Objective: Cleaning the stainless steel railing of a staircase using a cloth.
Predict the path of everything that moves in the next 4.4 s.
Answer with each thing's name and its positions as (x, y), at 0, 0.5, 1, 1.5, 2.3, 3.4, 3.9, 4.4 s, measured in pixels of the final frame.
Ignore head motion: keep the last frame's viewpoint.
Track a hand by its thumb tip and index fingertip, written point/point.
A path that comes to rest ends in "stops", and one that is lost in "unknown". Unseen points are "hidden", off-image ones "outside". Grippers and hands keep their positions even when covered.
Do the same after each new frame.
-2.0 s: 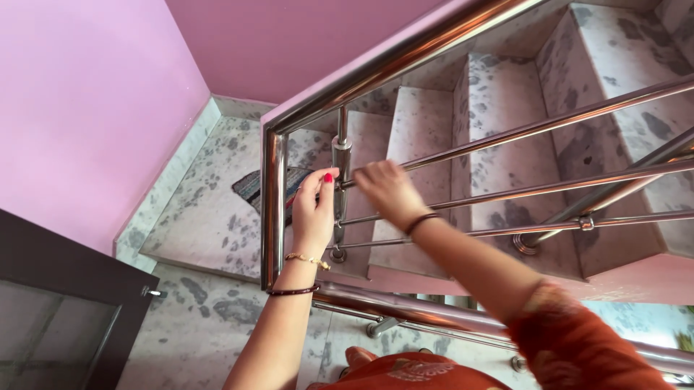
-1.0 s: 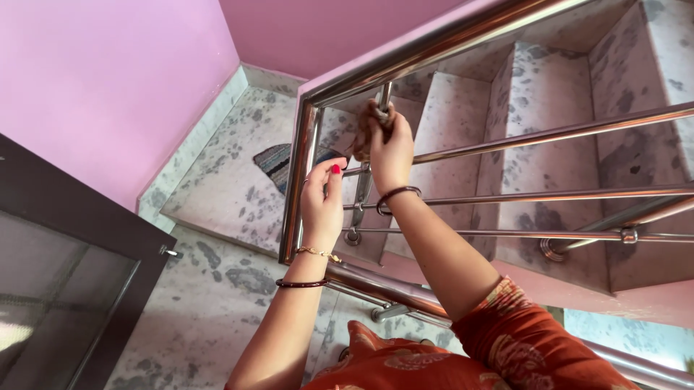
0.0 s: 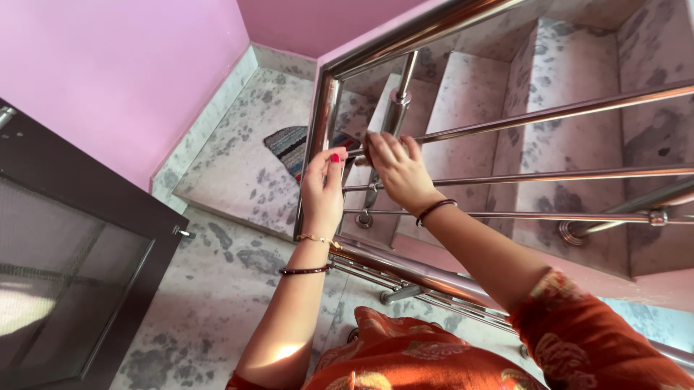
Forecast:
small brown cleaning cloth: (367, 149) (373, 161) (364, 165) hidden hidden (452, 176) (570, 171) outside
left hand: (336, 156)/(342, 152) (333, 187)/(338, 181) (353, 199)/(357, 193) (348, 208)/(352, 202) (373, 206)/(377, 201) (433, 178)/(438, 175) (542, 159)/(542, 157) (645, 158)/(642, 156)
right hand: (382, 161)/(374, 136) (347, 162)/(346, 149) (344, 179)/(335, 165) (346, 217)/(340, 210) (373, 198)/(366, 183) (457, 177)/(464, 173) (578, 173)/(588, 165) outside

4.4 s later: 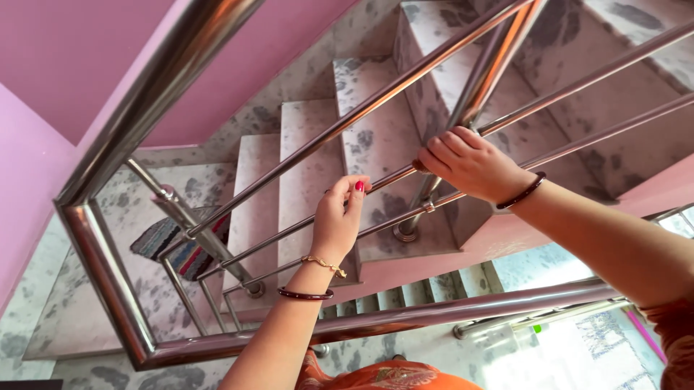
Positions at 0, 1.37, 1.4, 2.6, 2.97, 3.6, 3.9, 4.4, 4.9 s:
small brown cleaning cloth: (421, 166) (426, 205) (426, 206) (392, 224) (393, 222) (344, 239) (321, 249) (299, 257) (268, 272)
left hand: (362, 185)/(367, 181) (428, 167)/(427, 161) (429, 167)/(427, 161) (364, 215)/(367, 207) (346, 236)/(347, 228) (309, 265)/(305, 259) (295, 270)/(292, 263) (277, 271)/(274, 263) (257, 283)/(254, 277)
right hand: (427, 164)/(422, 151) (441, 220)/(427, 201) (439, 222)/(425, 202) (401, 237)/(389, 211) (403, 221)/(401, 212) (353, 239)/(353, 233) (331, 249)/(330, 243) (308, 258)/(306, 252) (276, 275)/(274, 267)

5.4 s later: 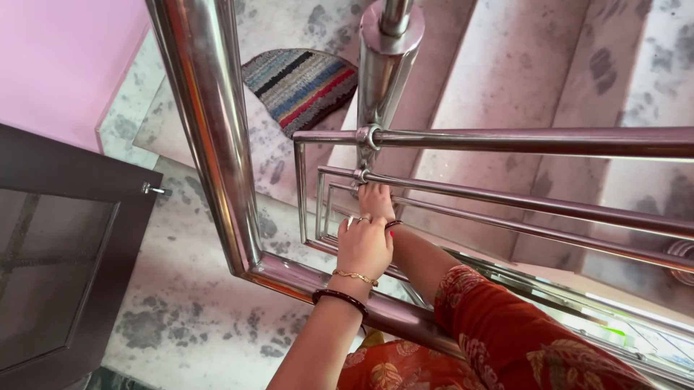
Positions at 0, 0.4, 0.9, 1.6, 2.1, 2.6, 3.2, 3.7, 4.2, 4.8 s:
small brown cleaning cloth: (389, 197) (381, 195) (524, 229) outside outside hidden hidden hidden hidden hidden
left hand: (387, 234)/(381, 228) (386, 232)/(382, 226) (486, 223)/(487, 210) outside outside unknown
right hand: (366, 198)/(369, 188) (393, 204)/(396, 192) (545, 239)/(547, 231) outside outside unknown

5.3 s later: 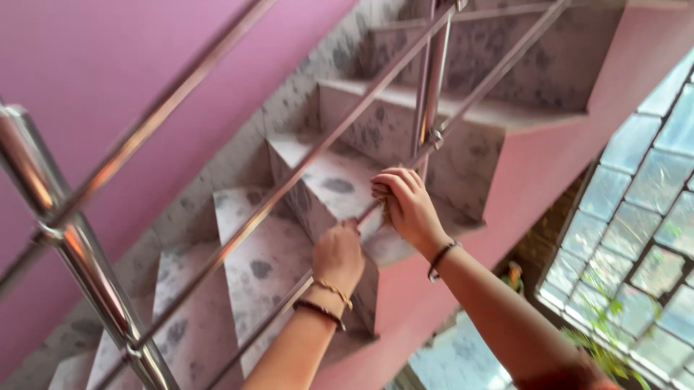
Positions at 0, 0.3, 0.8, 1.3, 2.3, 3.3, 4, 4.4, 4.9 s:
small brown cleaning cloth: (381, 195) (425, 148) (429, 21) (432, 11) (424, 27) (351, 146) (282, 228) (227, 295) (122, 356)
left hand: (354, 231)/(352, 225) (377, 175)/(369, 142) (373, 128)/(351, 77) (372, 134)/(351, 84) (371, 134)/(350, 84) (297, 166)/(281, 104) (150, 287)/(150, 245) (54, 339)/(75, 316) (9, 363)/(35, 338)
right hand: (390, 193)/(379, 177) (435, 83)/(427, 88) (429, 21)/outside (429, 11)/(432, 2) (420, 30)/(418, 11) (292, 162)/(291, 143) (229, 247)/(222, 231) (170, 314)/(164, 296) (149, 357)/(119, 341)

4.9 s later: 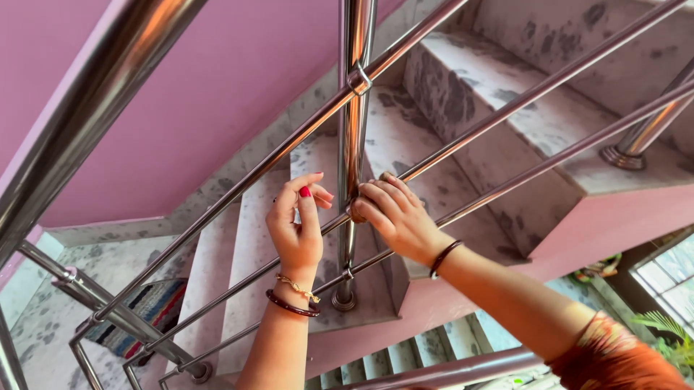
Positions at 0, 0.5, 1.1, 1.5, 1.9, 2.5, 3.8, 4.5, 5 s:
small brown cleaning cloth: (358, 210) (376, 213) (349, 103) (352, 104) (366, 98) (384, 62) outside outside outside
left hand: (308, 190)/(320, 176) (313, 185)/(326, 175) (316, 157)/(331, 140) (298, 146)/(312, 129) (308, 129)/(317, 107) (381, 71)/(379, 39) outside outside outside
right hand: (375, 217)/(360, 197) (392, 209)/(382, 198) (359, 94)/(358, 53) (368, 84)/(366, 52) (373, 64)/(377, 38) (382, 71)/(375, 54) outside outside outside

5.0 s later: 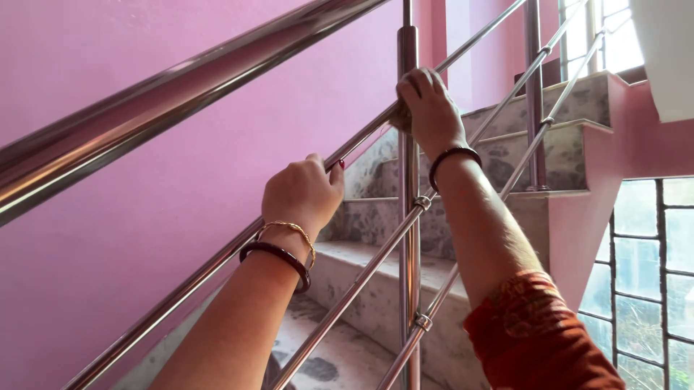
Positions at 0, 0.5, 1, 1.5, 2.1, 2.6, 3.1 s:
small brown cleaning cloth: (400, 115) (404, 108) (407, 100) (410, 93) (399, 122) (407, 159) (359, 270)
right hand: (408, 108)/(399, 85) (402, 98)/(419, 70) (406, 97)/(413, 76) (398, 113)/(416, 84) (414, 105)/(431, 97) (392, 185)/(417, 158) (373, 281)/(363, 263)

